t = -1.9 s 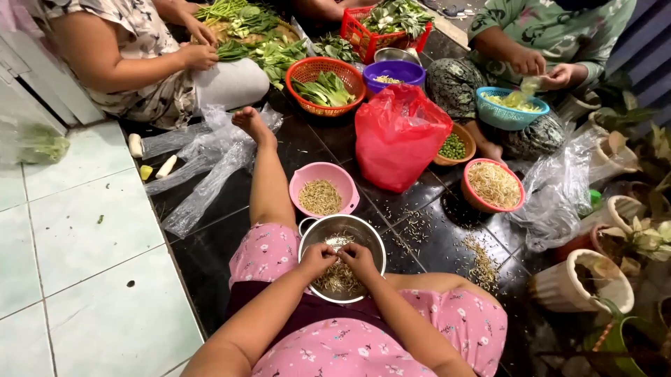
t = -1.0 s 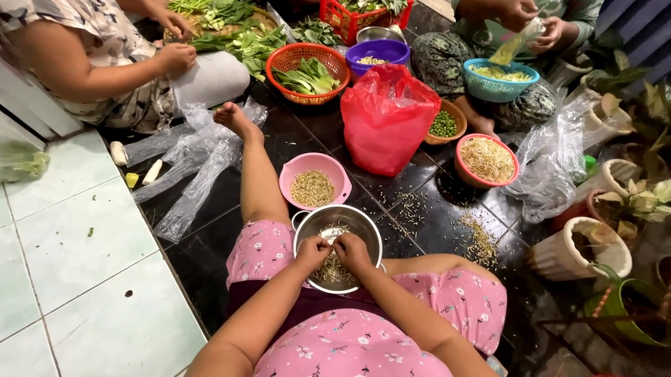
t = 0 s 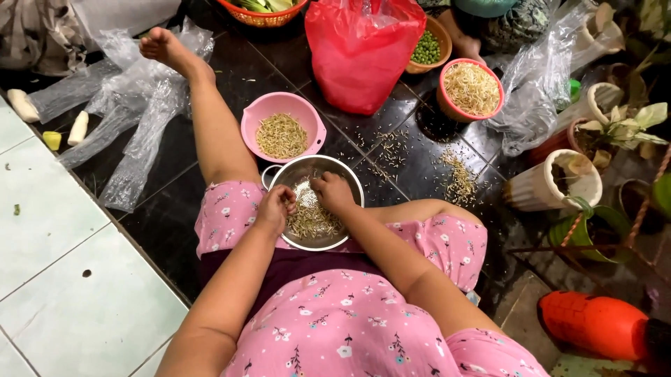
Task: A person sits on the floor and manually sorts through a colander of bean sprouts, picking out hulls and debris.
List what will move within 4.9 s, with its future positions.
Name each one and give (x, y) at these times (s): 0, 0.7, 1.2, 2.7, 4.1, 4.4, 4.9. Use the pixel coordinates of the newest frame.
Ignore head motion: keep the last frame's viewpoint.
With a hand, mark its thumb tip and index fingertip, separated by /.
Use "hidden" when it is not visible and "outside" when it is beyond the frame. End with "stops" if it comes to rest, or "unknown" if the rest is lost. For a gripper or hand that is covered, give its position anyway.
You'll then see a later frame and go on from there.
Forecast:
left hand: (282, 186)/(289, 192) (284, 185)/(295, 196) (276, 178)/(295, 188) (239, 178)/(285, 168) (310, 194)/(314, 190) (304, 185)/(315, 193) (315, 193)/(317, 195)
right hand: (316, 190)/(315, 185) (315, 180)/(312, 173) (318, 175)/(317, 172) (309, 204)/(306, 199) (326, 199)/(324, 180) (322, 201)/(312, 181) (321, 200)/(321, 176)

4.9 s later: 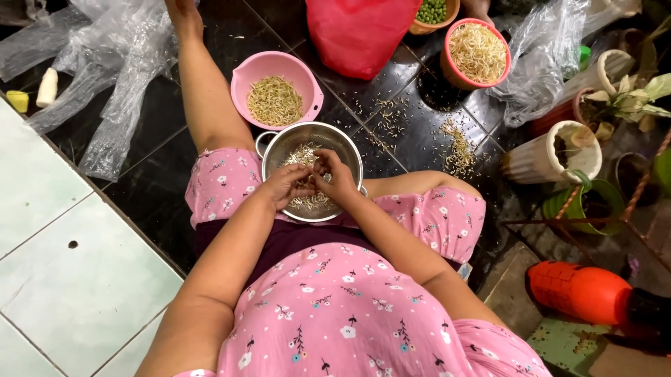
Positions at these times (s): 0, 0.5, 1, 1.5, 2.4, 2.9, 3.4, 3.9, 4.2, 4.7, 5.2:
small handful of bean sprouts: (308, 180) (309, 177) (312, 176) (308, 181) (310, 182) (288, 169) (284, 168) (282, 169) (283, 169) (304, 172) (295, 172)
left hand: (308, 168)/(309, 170) (306, 170)/(307, 170) (311, 174)/(310, 174) (309, 180)/(307, 181) (311, 183)/(307, 182) (285, 159)/(291, 162) (276, 152)/(286, 157) (266, 147)/(287, 156) (272, 147)/(288, 157) (309, 169)/(305, 165) (300, 164)/(297, 163)
right hand: (314, 176)/(314, 151) (318, 176)/(319, 149) (316, 176)/(317, 151) (313, 180)/(306, 173) (314, 183)/(314, 180) (376, 139)/(387, 119) (376, 145)/(376, 129) (309, 161)/(312, 162) (309, 166)/(313, 163) (312, 169)/(313, 168) (311, 174)/(314, 173)

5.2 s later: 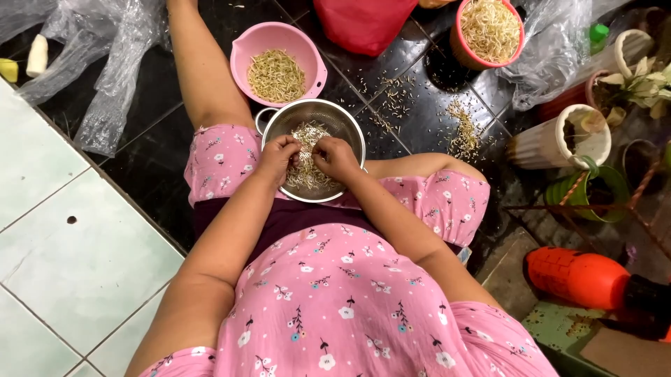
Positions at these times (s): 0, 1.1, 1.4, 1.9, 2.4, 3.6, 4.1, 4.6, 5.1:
right hand: (314, 155)/(316, 155) (314, 147)/(315, 142) (312, 151)/(311, 146) (310, 154)/(309, 149) (323, 138)/(323, 136) (310, 174)/(307, 164) (325, 143)/(318, 138) (324, 141)/(317, 136) (315, 146)/(315, 139)

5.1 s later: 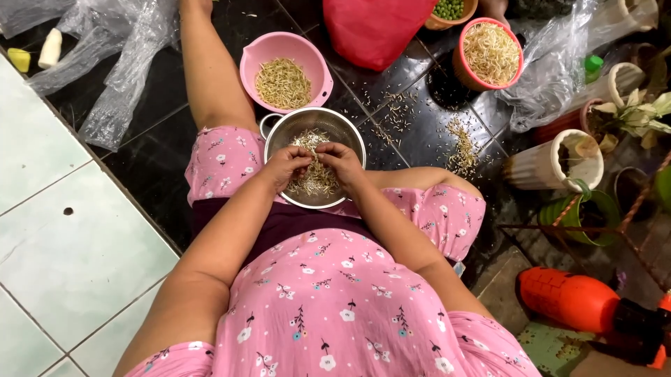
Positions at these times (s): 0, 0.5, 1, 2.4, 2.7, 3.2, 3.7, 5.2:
small handful of bean sprouts: (309, 159) (308, 159) (291, 160) (291, 161) (286, 155) (288, 155) (287, 153) (277, 148)
left hand: (311, 160)/(311, 155) (309, 157)/(307, 155) (297, 145)/(298, 146) (296, 148)/(297, 149) (273, 138)/(292, 145) (274, 136)/(297, 144) (270, 135)/(293, 143) (249, 127)/(283, 131)
right hand: (317, 155)/(317, 149) (314, 160)/(314, 155) (330, 155)/(328, 140) (328, 157)/(325, 152) (315, 169)/(318, 170) (313, 187)/(313, 186) (315, 180)/(318, 179) (327, 162)/(326, 152)

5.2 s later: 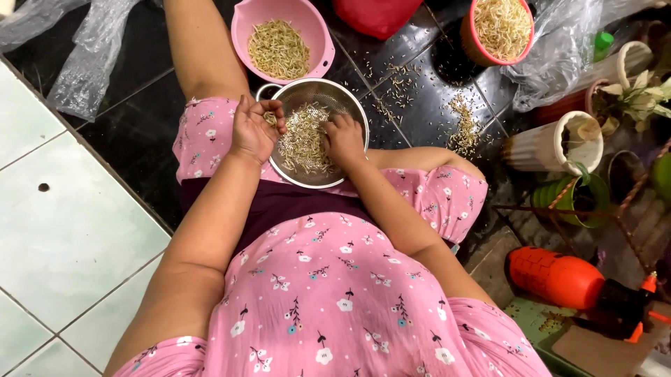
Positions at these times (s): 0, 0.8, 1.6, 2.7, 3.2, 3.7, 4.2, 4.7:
small handful of bean sprouts: (270, 119) (272, 121) (280, 127) (281, 127) (293, 132) (280, 127) stops
left hand: (240, 95)/(277, 101) (246, 96)/(280, 103) (268, 103)/(293, 111) (270, 103)/(293, 111) (309, 133)/(305, 128) (260, 100)/(292, 113) (260, 101)/(294, 114) (269, 104)/(294, 116)
right hand: (323, 136)/(322, 125) (324, 136)/(317, 130) (320, 134)/(317, 128) (323, 126)/(317, 126) (319, 126)/(312, 125) (333, 127)/(326, 128) (313, 127)/(311, 117) (312, 124)/(313, 122)

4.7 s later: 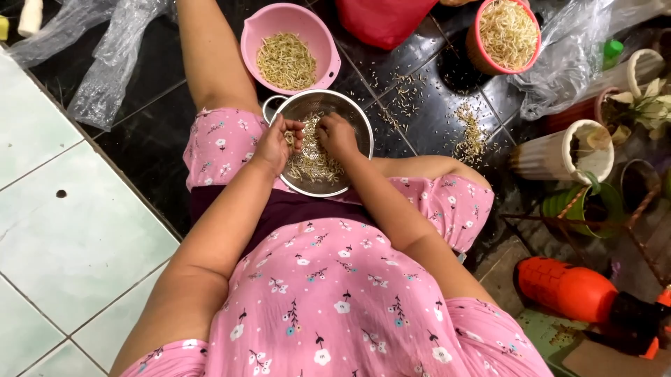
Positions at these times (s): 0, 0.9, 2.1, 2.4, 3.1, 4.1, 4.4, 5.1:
left hand: (277, 112)/(302, 123) (309, 134)/(309, 133) (310, 139)/(306, 140) (308, 137)/(305, 139) (308, 138)/(307, 139) (296, 128)/(298, 128) (286, 124)/(288, 128) (295, 126)/(298, 130)
right hand: (319, 131)/(320, 129) (318, 130)/(316, 123) (314, 136)/(316, 136) (313, 134)/(315, 136) (310, 136)/(315, 138) (333, 128)/(332, 120) (335, 136)/(340, 132) (349, 125)/(346, 119)

